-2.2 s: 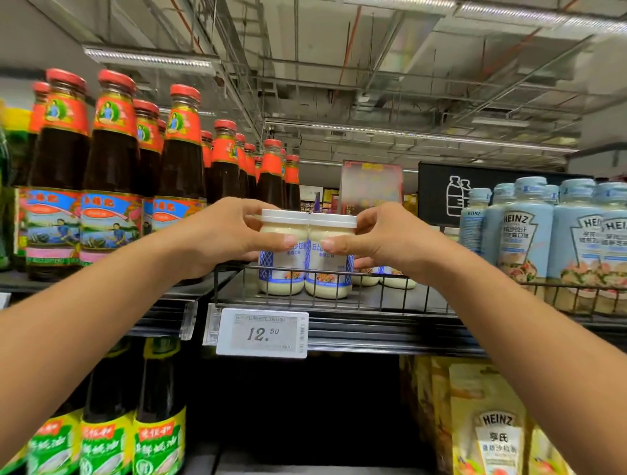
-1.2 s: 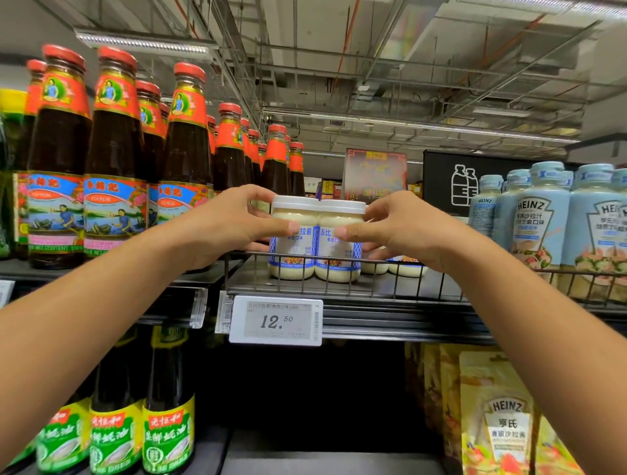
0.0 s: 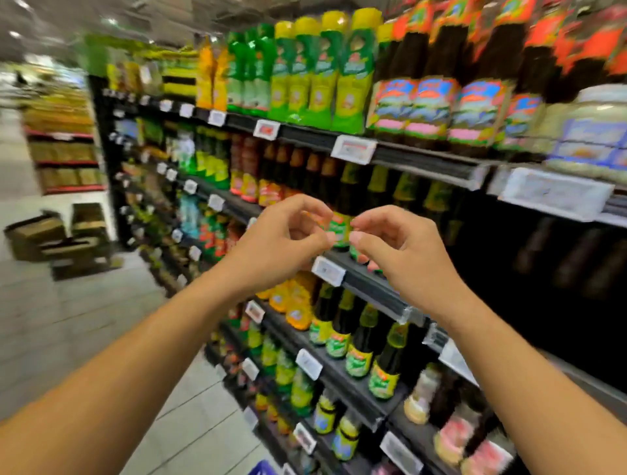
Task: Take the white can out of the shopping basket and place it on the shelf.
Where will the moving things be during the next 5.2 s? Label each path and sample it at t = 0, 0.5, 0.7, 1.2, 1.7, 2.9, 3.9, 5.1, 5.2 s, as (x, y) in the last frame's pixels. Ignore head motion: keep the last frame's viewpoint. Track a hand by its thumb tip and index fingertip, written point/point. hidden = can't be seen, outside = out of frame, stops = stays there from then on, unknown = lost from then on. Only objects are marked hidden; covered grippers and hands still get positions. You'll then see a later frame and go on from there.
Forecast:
white mayonnaise jar with blue label: hidden outside outside outside outside outside (269, 430) outside outside
white mayonnaise jar with blue label: hidden outside outside outside outside outside (303, 437) outside outside
left hand: (333, 235)/(331, 220) (199, 332)/(199, 320) (197, 382)/(198, 370) outside outside outside (276, 420)/(285, 418) outside outside
right hand: (349, 235)/(351, 231) (214, 333)/(214, 329) (214, 379)/(214, 377) outside/(244, 472) outside outside (298, 441)/(302, 422) outside outside

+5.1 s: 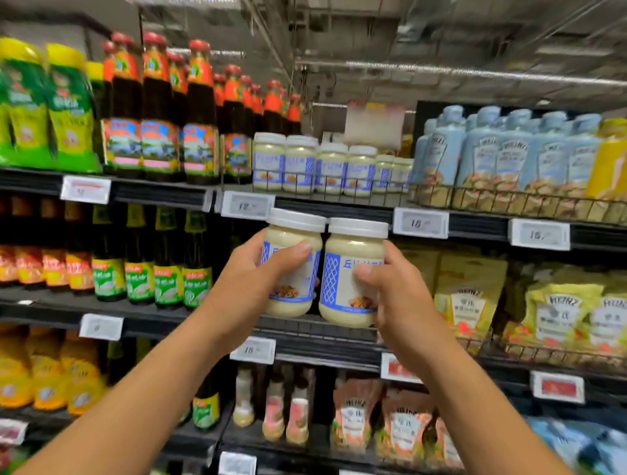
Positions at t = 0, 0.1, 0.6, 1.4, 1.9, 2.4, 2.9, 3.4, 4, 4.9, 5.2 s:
white mayonnaise jar with blue label: (291, 262) (305, 248) (324, 167) (334, 136) (333, 165) (331, 170) (331, 170) (331, 170) (327, 168) (327, 168) hidden
white mayonnaise jar with blue label: (353, 272) (364, 259) (376, 192) (368, 147) (365, 172) (361, 172) (361, 171) (363, 173) (355, 168) hidden hidden
left hand: (305, 249)/(309, 241) (322, 234)/(325, 229) (348, 152)/(347, 160) (346, 148)/(350, 106) (346, 172)/(337, 147) (344, 171)/(341, 149) (340, 172)/(341, 148) (339, 160)/(340, 134) (320, 146)/(321, 133) (128, 272)/(124, 261) outside
right hand: (355, 274)/(340, 248) (366, 257)/(346, 231) (368, 171)/(356, 161) (359, 140)/(362, 128) (355, 159)/(356, 158) (353, 165)/(354, 163) (351, 165)/(360, 161) (348, 158)/(369, 149) (350, 132)/(355, 130) (139, 259)/(146, 257) outside

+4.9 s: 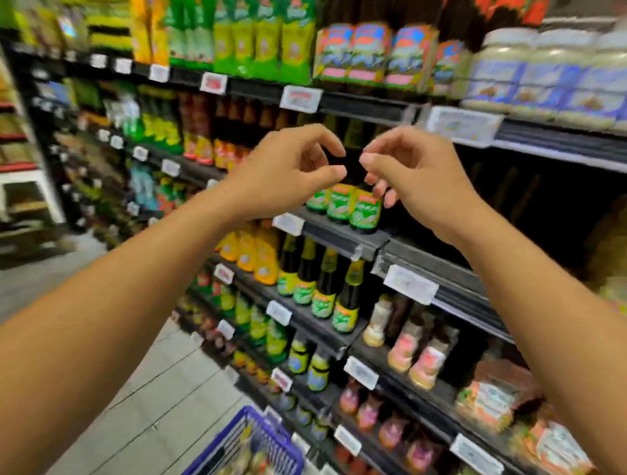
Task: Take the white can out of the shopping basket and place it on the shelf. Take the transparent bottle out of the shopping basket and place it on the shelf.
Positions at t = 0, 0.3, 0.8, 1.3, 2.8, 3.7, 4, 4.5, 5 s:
clear dressing bottle with yellow cap: hidden hidden hidden (148, 460) outside outside (202, 459) (229, 397) (323, 390)
clear dressing bottle with yellow cap: hidden hidden hidden (161, 433) outside (237, 470) (240, 458) (265, 421) (361, 429)
left hand: (346, 169)/(342, 159) (177, 200)/(175, 195) (82, 312)/(81, 308) (118, 390)/(117, 386) outside outside (210, 452)/(206, 449) (235, 402)/(239, 390) (328, 397)/(335, 375)
right hand: (360, 157)/(366, 156) (201, 198)/(201, 198) (110, 292)/(108, 293) (142, 372)/(140, 374) outside/(226, 470) (224, 466)/(222, 462) (222, 445)/(231, 439) (258, 407)/(251, 399) (348, 410)/(355, 404)

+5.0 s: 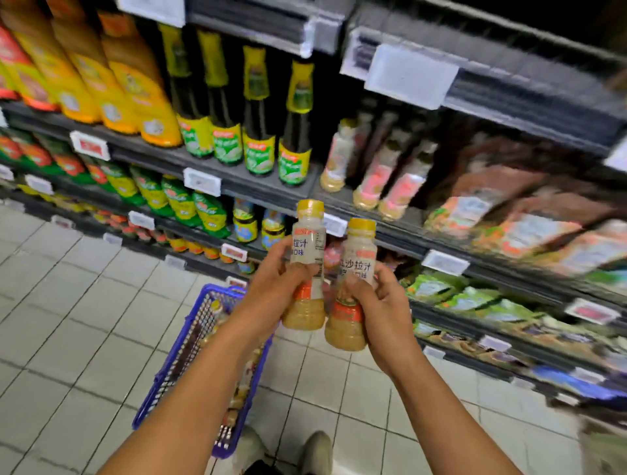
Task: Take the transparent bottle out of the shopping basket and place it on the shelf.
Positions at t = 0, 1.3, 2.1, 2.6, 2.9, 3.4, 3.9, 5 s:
clear dressing bottle with yellow cap: (307, 265) outside outside outside outside outside outside outside
clear dressing bottle with yellow cap: (353, 284) outside outside outside outside outside outside outside
left hand: (314, 271)/(314, 240) outside outside outside outside (456, 19)/outside outside outside
right hand: (344, 277)/(348, 265) outside outside outside outside (476, 16)/(486, 1) outside outside

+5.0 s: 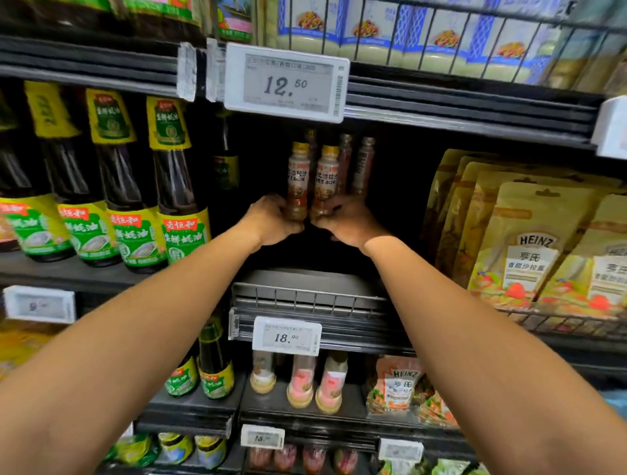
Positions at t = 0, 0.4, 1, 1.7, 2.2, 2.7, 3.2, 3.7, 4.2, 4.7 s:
left hand: (302, 226)/(291, 207) (282, 235)/(270, 217) outside outside outside outside outside outside outside outside
right hand: (309, 223)/(302, 207) (297, 233)/(303, 226) outside outside outside outside outside outside outside outside

